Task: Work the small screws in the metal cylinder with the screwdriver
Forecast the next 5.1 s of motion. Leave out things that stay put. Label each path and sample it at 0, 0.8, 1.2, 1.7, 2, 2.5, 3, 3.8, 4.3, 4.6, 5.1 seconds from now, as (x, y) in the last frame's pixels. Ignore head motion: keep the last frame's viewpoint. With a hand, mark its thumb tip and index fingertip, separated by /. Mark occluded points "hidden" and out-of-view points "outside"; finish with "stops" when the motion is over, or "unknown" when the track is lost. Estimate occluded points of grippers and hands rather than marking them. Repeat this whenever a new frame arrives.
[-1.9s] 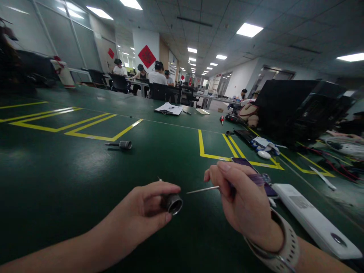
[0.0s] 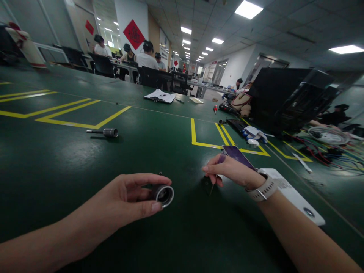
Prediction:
metal cylinder with shaft: (163, 195) (164, 197) (162, 192) (159, 191) (159, 193) (159, 193) (157, 187) (150, 193) (151, 194) (151, 194) (144, 168)
purple-handled screwdriver: (217, 173) (219, 163) (213, 164) (210, 204) (190, 232) (201, 214) (185, 229) (172, 224) (166, 225) (172, 230) (183, 175)
left hand: (166, 206)/(172, 184) (165, 207)/(172, 185) (163, 201)/(170, 180) (164, 196)/(168, 179) (165, 198)/(169, 181) (162, 201)/(168, 183) (162, 195)/(166, 176) (156, 193)/(156, 184) (158, 192)/(160, 185) (158, 189)/(160, 183) (151, 171)/(155, 159)
right hand: (202, 170)/(210, 182) (208, 154)/(216, 166) (205, 152)/(210, 166) (187, 195)/(185, 216) (172, 227)/(172, 236) (177, 208)/(178, 219) (164, 230)/(165, 226) (154, 241)/(168, 241) (148, 244)/(165, 241) (157, 249)/(166, 248) (173, 169)/(168, 177)

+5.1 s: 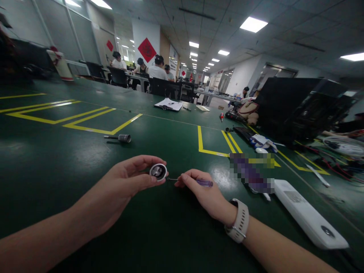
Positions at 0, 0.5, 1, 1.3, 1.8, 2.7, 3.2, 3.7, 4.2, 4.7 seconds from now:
metal cylinder with shaft: (158, 172) (160, 175) (165, 179) (167, 186) (166, 191) (161, 185) (153, 155) (154, 156) (160, 165) (160, 171)
purple-handled screwdriver: (192, 181) (198, 185) (215, 180) (206, 208) (198, 223) (209, 219) (177, 176) (179, 180) (196, 169) (184, 190)
left hand: (164, 175)/(167, 164) (166, 178)/(168, 167) (169, 179)/(171, 172) (170, 187)/(175, 176) (171, 193)/(178, 181) (165, 181)/(173, 174) (157, 160)/(155, 149) (155, 159)/(158, 150) (161, 164)/(163, 158) (161, 170)/(163, 166)
right hand: (183, 175)/(178, 182) (187, 183)/(186, 195) (206, 171)/(199, 182) (191, 197)/(180, 204) (182, 212)/(176, 218) (189, 202)/(178, 208) (167, 170)/(164, 180) (167, 177)/(165, 189) (185, 158)/(178, 169) (171, 180)/(165, 189)

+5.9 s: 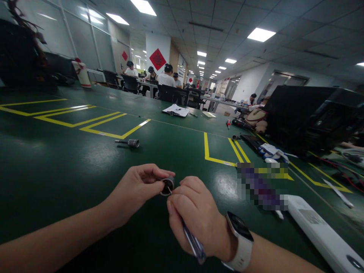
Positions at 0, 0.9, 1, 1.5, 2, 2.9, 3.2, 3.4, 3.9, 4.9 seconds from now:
metal cylinder with shaft: (167, 185) (166, 184) (165, 184) (164, 180) (165, 180) (164, 175) (162, 172) (163, 172) (166, 177) (170, 169)
purple-handled screwdriver: (184, 225) (181, 226) (181, 228) (192, 204) (188, 201) (193, 190) (190, 192) (190, 192) (183, 206) (205, 169)
left hand: (169, 185)/(170, 180) (169, 184)/(174, 175) (169, 182)/(172, 177) (168, 178)/(167, 177) (168, 178)/(167, 177) (168, 173)/(168, 170) (164, 170)/(165, 167) (165, 170)/(166, 166) (168, 177)/(168, 171) (172, 178)/(178, 166)
right hand: (170, 208)/(168, 213) (167, 210)/(167, 216) (166, 212)/(167, 216) (176, 194)/(173, 201) (177, 190)/(173, 200) (181, 180)/(172, 188) (180, 183)/(171, 187) (181, 183)/(172, 187) (174, 196)/(166, 198) (197, 159)/(192, 166)

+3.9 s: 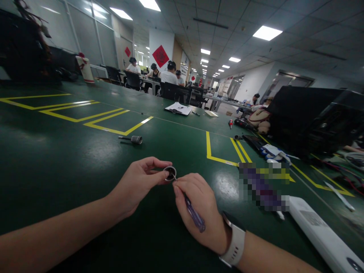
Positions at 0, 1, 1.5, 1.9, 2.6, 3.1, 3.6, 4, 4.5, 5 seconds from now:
metal cylinder with shaft: (169, 174) (173, 166) (176, 149) (179, 154) (179, 156) (180, 159) (181, 163) stops
purple-handled screwdriver: (187, 202) (209, 167) (207, 159) (201, 166) (201, 164) (201, 166) (203, 166) (202, 166) (207, 170) (206, 167)
left hand: (172, 174)/(172, 167) (175, 175)/(180, 163) (183, 155)/(180, 148) (186, 158)/(183, 157) (188, 158)/(182, 160) (187, 162)/(182, 163) (188, 167)/(183, 168) (183, 165)/(183, 168) stops
right hand: (178, 193)/(170, 194) (201, 156)/(196, 163) (202, 156)/(203, 158) (195, 164)/(189, 163) (200, 162)/(193, 161) (200, 161)/(193, 162) (203, 159)/(196, 164) (202, 160)/(195, 165) (206, 160)/(200, 169) (203, 159)/(196, 167)

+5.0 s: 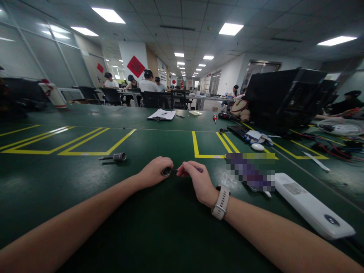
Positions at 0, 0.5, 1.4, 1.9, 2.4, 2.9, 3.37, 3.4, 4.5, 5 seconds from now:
right hand: (184, 162)/(178, 172) (188, 162)/(183, 174) (184, 162)/(179, 169) (185, 162)/(180, 168) (183, 164)/(178, 172) (186, 163)/(181, 171) (177, 169)/(172, 177) (177, 170)/(172, 177) (184, 161)/(178, 169) (184, 161)/(180, 170)

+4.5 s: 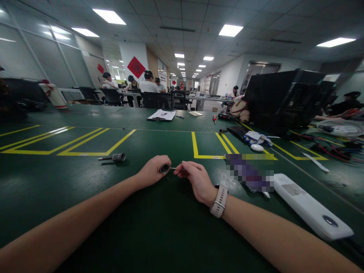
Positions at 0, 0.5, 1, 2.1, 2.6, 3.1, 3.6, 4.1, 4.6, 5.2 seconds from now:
metal cylinder with shaft: (164, 168) (167, 172) (166, 173) (164, 166) (158, 166) (148, 167) (139, 168) (154, 198) (155, 191) (161, 208)
purple-handled screwdriver: (183, 170) (185, 171) (185, 170) (194, 162) (199, 158) (196, 160) (193, 161) (190, 162) (192, 172) (195, 188)
left hand: (169, 169)/(168, 172) (167, 170)/(168, 175) (167, 171)/(168, 175) (173, 166)/(168, 168) (189, 178)/(185, 176) (173, 167)/(169, 171) (168, 166)/(165, 171) (186, 212)/(185, 220) (186, 222)/(189, 207) (164, 209)/(169, 205)
right hand: (183, 162)/(177, 170) (183, 162)/(179, 170) (184, 163)/(181, 172) (187, 164)/(187, 161) (193, 159)/(194, 156) (191, 161)/(190, 158) (188, 162)/(187, 160) (184, 165)/(182, 162) (185, 168)/(183, 169) (189, 176)/(189, 191)

